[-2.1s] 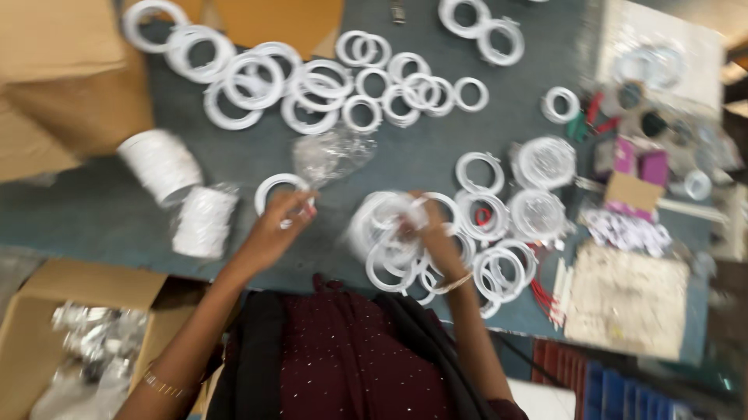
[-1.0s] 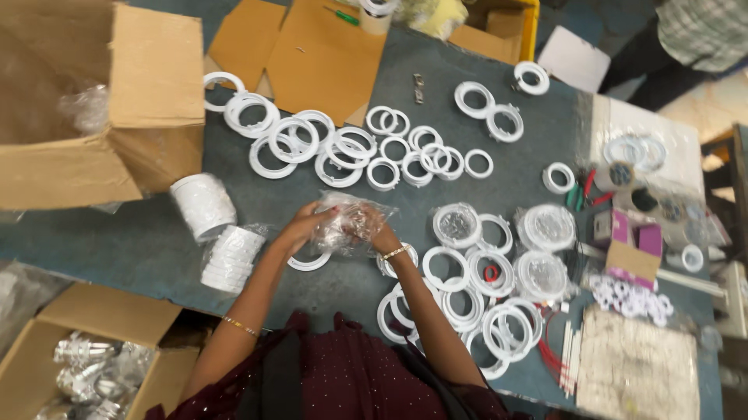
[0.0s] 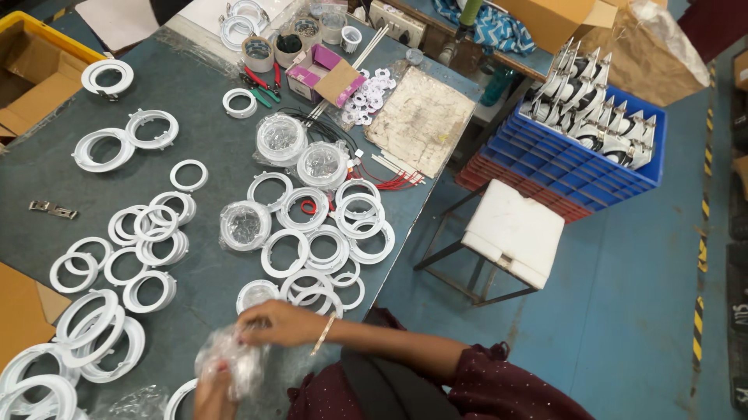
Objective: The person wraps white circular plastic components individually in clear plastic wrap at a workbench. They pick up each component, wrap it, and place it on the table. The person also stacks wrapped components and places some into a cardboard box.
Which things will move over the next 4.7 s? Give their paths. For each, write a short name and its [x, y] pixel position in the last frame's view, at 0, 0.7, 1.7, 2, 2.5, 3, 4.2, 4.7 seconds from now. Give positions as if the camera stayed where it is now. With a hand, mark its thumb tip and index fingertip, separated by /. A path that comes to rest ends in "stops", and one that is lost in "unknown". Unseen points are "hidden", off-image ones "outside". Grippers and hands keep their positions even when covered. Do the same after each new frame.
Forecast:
white plastic ring: [191, 407] [191, 407] [191, 407] [191, 407] [191, 407] [226, 409] [246, 350] [237, 352]
clear plastic bag: [231, 359] [259, 347] [237, 327] [180, 348] outside outside [170, 395] [175, 374]
left hand: [216, 357]/[212, 349] [247, 328]/[240, 319] [229, 315]/[228, 308] [221, 334]/[221, 323] outside outside [237, 389]/[217, 369] [235, 391]/[219, 367]
right hand: [245, 339]/[240, 336] [279, 321]/[257, 299] [232, 328]/[219, 322] [224, 328]/[212, 317] [257, 330]/[250, 321] [242, 419]/outside [234, 346]/[234, 355] [244, 340]/[232, 339]

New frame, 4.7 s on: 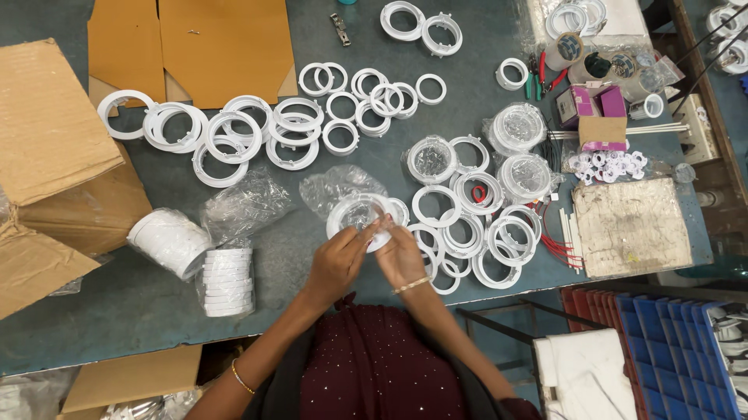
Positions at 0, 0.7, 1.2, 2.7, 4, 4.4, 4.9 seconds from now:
white plastic ring: [360, 223] [348, 236] [351, 267] [362, 316] [383, 307] [386, 310] [394, 310]
clear plastic bag: [342, 196] [321, 278] [331, 272] [367, 313] [411, 298] stops
left hand: [366, 245]/[377, 222] [361, 221]/[375, 218] [353, 251]/[354, 232] [361, 301]/[343, 270] [352, 304]/[338, 274] [342, 297]/[332, 272] [353, 300]/[345, 268]
right hand: [387, 222]/[378, 213] [354, 252]/[358, 209] [371, 224]/[372, 235] [364, 269]/[359, 265] [350, 288]/[353, 259] [353, 291]/[351, 257] [353, 284]/[349, 262]

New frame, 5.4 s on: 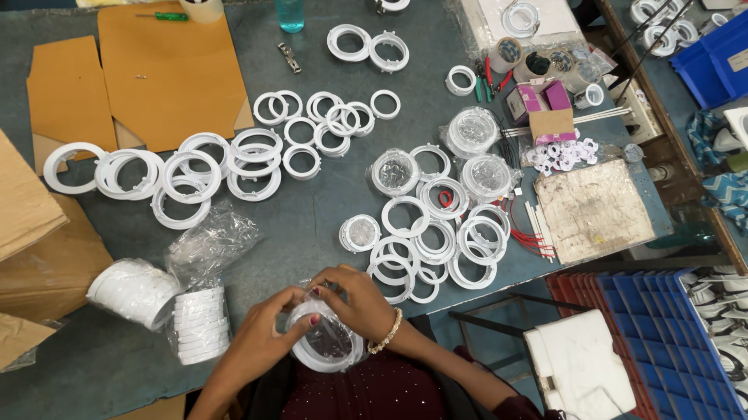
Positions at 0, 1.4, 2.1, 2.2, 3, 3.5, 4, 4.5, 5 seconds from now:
white plastic ring: [325, 335] [458, 195] [479, 144] stops
clear plastic bag: [325, 330] [458, 195] [479, 144] stops
clear plastic bag: [213, 244] [213, 244] [213, 244] [213, 244] [213, 244] [213, 244] [248, 258] [274, 252] [276, 259]
clear plastic bag: [213, 244] [213, 244] [213, 244] [213, 244] [213, 244] [213, 244] [246, 259] [269, 255] [259, 268]
left hand: [315, 321]/[309, 304] [624, 400]/[649, 364] [718, 347]/[726, 318] [713, 357]/[720, 325] [401, 352]/[398, 322] [214, 278]/[205, 257] [182, 285]/[199, 259] [233, 273]/[241, 268] [237, 272]/[240, 272]
right hand: [315, 293]/[310, 287] [486, 191]/[476, 182] [499, 131]/[510, 116] [502, 133]/[514, 115] [295, 246]/[292, 242] [231, 247]/[231, 245] [256, 281]/[260, 287] [271, 283]/[268, 248] [302, 285]/[303, 281]

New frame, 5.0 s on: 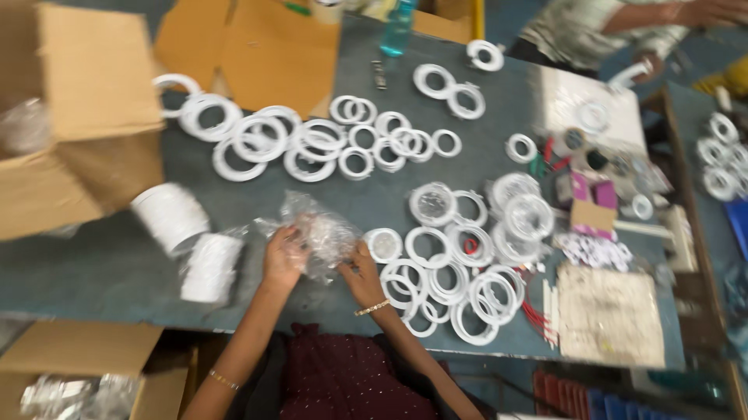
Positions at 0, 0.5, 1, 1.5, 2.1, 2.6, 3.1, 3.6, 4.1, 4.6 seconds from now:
clear plastic bag: [320, 236] [462, 235] [508, 253] [500, 260] [484, 281] [332, 177] [360, 171] [360, 178] [386, 193] [379, 209]
clear plastic bag: [306, 236] [351, 242] [480, 304] [490, 304] [441, 315] [357, 210] stops
bunch of white plastic rings: [470, 245] [470, 245] [470, 245] [470, 245] [470, 245] [470, 245] [470, 245] [479, 248] [454, 266] [407, 255]
left hand: [288, 230]/[289, 231] [335, 205]/[343, 206] [519, 276]/[509, 260] [493, 255]/[486, 262] [467, 294]/[457, 281] [318, 195]/[310, 196] [352, 171]/[346, 172] [355, 183]/[348, 180] [384, 206]/[382, 187] [409, 234]/[407, 225]
right hand: [340, 265]/[342, 262] [488, 258]/[487, 256] [535, 276]/[535, 278] [571, 266]/[571, 264] [560, 260]/[556, 259] [475, 248]/[475, 242] [477, 256]/[480, 240] [485, 261]/[486, 249] [493, 254]/[497, 263] [435, 246]/[436, 250]

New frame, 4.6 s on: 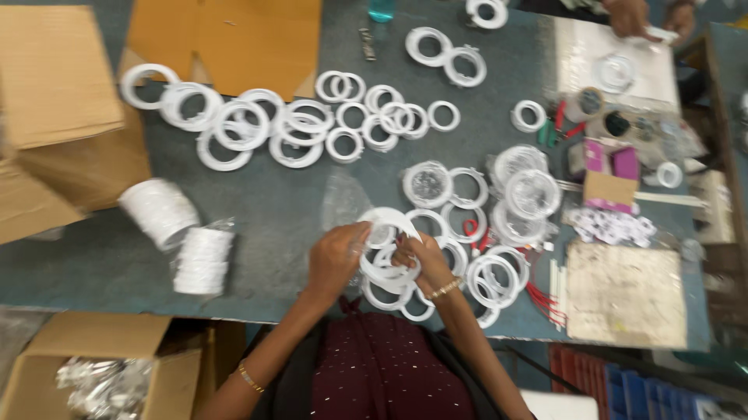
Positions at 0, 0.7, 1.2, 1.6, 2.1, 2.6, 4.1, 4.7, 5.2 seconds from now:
clear plastic bag: [346, 203] [362, 215] [387, 210] [381, 237] [382, 270] [389, 263] [361, 302] [361, 306] [360, 309]
bunch of white plastic rings: [389, 244] [388, 267] [404, 240] [384, 243] [389, 272] [387, 268] [360, 309] stops
left hand: [367, 232]/[365, 223] [379, 234]/[379, 224] [392, 252]/[394, 241] [398, 250]/[405, 240] [401, 242]/[404, 237] [373, 201]/[380, 185] [347, 294]/[341, 266] [339, 308]/[341, 278] [346, 310]/[344, 275]
right hand: [403, 240]/[405, 243] [391, 274]/[388, 263] [412, 244]/[412, 242] [386, 249]/[381, 241] [428, 255]/[427, 215] [406, 251]/[402, 228] [361, 259]/[355, 255] [362, 268]/[354, 252] [362, 301]/[357, 279]

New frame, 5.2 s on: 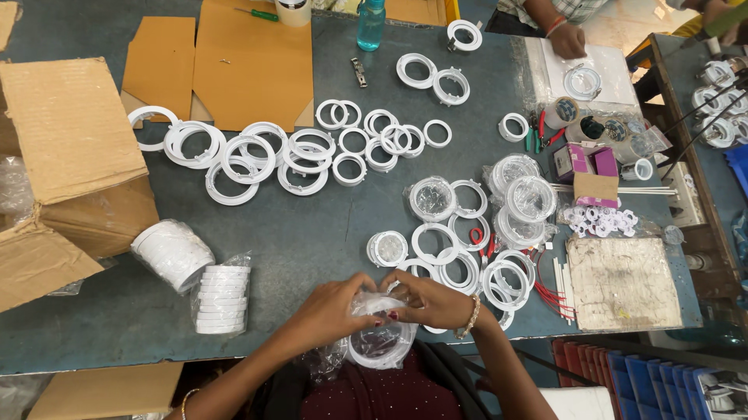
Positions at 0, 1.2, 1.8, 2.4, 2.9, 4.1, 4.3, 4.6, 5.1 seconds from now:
clear plastic bag: [379, 327] [290, 227] [287, 247] stops
clear plastic bag: [325, 354] [264, 273] [364, 270] [430, 247] [410, 249] [467, 239] [493, 261] [501, 262] [488, 274]
bunch of white plastic rings: [379, 331] [290, 227] [287, 247] stops
bunch of white plastic rings: [505, 285] [505, 285] [505, 285] [505, 285] [505, 285] [528, 293] [534, 294] [519, 287] [505, 283]
left hand: [378, 326]/[368, 293] [308, 243]/[305, 213] [336, 222]/[363, 222] [416, 255]/[406, 231] [408, 267]/[407, 260] [460, 255]/[461, 231] [488, 268]/[488, 247] [508, 271]/[503, 254] [522, 284]/[521, 259]
right hand: [393, 315]/[383, 295] [406, 277]/[406, 253] [394, 274]/[389, 263] [448, 246]/[441, 239] [479, 293]/[467, 289] [535, 282]/[533, 281] [547, 280]/[546, 279] [531, 279]/[526, 277] [512, 284]/[505, 282]

